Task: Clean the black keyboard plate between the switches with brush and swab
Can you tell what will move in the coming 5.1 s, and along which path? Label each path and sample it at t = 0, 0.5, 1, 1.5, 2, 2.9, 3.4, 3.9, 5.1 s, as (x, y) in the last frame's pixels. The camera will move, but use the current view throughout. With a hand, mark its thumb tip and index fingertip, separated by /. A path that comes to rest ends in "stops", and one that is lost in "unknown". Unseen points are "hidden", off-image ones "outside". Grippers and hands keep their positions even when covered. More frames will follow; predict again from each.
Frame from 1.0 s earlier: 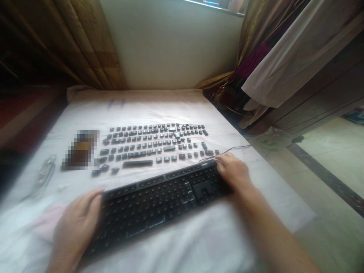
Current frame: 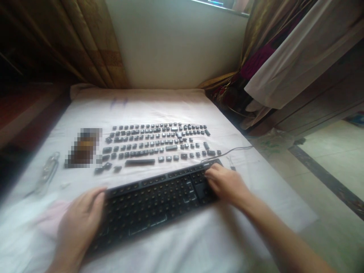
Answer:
small white cleaning wipe: hidden hidden hidden (202, 179) (200, 183) (205, 195) (179, 202) (181, 214) (184, 215)
left hand: (101, 196)/(104, 192) (101, 196)/(104, 190) (101, 195)/(105, 191) (101, 196)/(105, 192) (101, 196)/(104, 192) (112, 200)/(113, 190) (179, 211)/(181, 206) (171, 215)/(174, 210) (175, 210)/(172, 216)
right hand: (209, 177)/(208, 179) (205, 175)/(204, 179) (208, 181)/(206, 185) (205, 180)/(202, 178) (203, 182)/(200, 184) (207, 189)/(206, 188) (186, 214)/(181, 208) (180, 200)/(179, 204) (181, 217)/(173, 211)

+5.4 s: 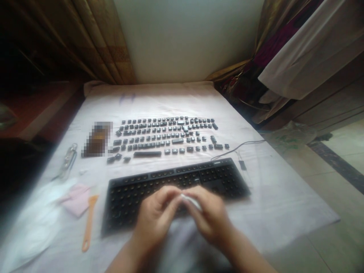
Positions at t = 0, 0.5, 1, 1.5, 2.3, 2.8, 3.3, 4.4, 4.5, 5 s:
small white cleaning wipe: (191, 201) (191, 206) (194, 212) (200, 182) (197, 183) (198, 189) (192, 192) (189, 183) (190, 185) (195, 191)
left hand: (179, 199)/(182, 198) (179, 205)/(179, 209) (183, 204)/(178, 220) (142, 184)/(140, 191) (118, 179)/(122, 177) (115, 179)/(121, 178) stops
right hand: (186, 202)/(180, 198) (186, 209)/(182, 205) (189, 210)/(183, 206) (200, 180)/(195, 180) (198, 183)/(193, 182) (200, 188)/(194, 187) (193, 190)/(189, 191) (192, 185)/(187, 183) (193, 187)/(187, 184) (196, 190)/(190, 188)

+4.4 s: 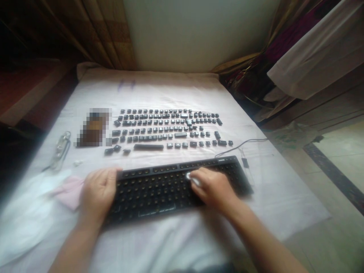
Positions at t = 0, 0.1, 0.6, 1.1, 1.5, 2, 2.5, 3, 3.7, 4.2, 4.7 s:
small white cleaning wipe: (192, 179) (193, 180) (199, 188) (199, 194) (191, 190) (204, 189) (190, 200) (188, 205) (185, 201) (200, 196) (196, 203)
right hand: (195, 181)/(190, 178) (196, 183)/(190, 180) (201, 186)/(194, 184) (199, 194)/(194, 190) (194, 190)/(187, 187) (202, 190)/(195, 188) (195, 204)/(191, 206) (194, 209)/(192, 212) (190, 201)/(189, 203) (206, 197)/(204, 200) (202, 206)/(202, 209)

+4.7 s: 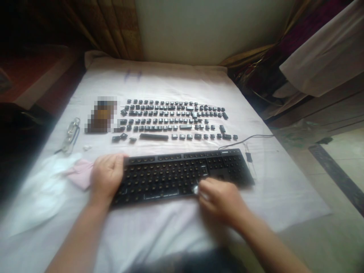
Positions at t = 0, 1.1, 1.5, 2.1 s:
small white cleaning wipe: (197, 190) (184, 170) (188, 176) (194, 167)
right hand: (203, 193)/(203, 196) (187, 172)/(186, 173) (190, 177)/(185, 177) (194, 168)/(190, 165)

